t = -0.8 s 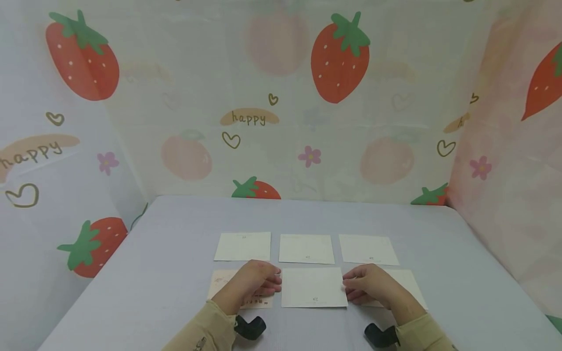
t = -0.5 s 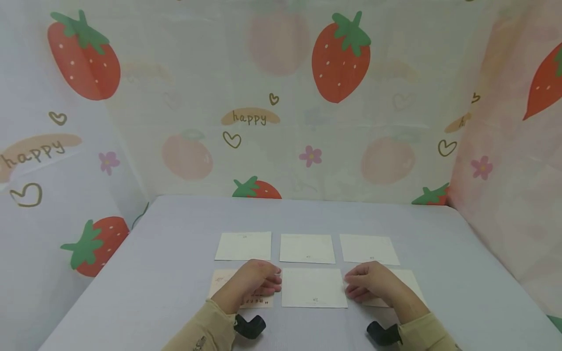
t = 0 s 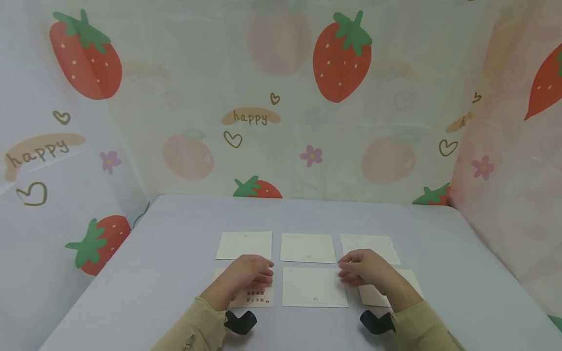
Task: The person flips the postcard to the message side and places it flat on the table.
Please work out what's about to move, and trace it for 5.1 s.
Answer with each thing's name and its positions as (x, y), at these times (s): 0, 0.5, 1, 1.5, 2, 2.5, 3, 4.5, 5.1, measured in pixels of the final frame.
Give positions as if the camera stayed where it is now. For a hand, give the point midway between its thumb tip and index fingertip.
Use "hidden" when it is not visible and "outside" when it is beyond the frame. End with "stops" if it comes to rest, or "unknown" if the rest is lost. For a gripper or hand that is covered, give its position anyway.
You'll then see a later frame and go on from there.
pink postcard with red text and white back: (242, 288) (242, 288) (242, 288) (242, 288) (241, 287) (239, 285) (239, 285) (241, 273) (243, 271)
left hand: (269, 259) (244, 254) (219, 257) (208, 262) (210, 262) stops
right hand: (331, 260) (309, 253) (282, 258) (273, 262) (272, 263) (272, 263) (272, 263) (269, 259) (271, 264)

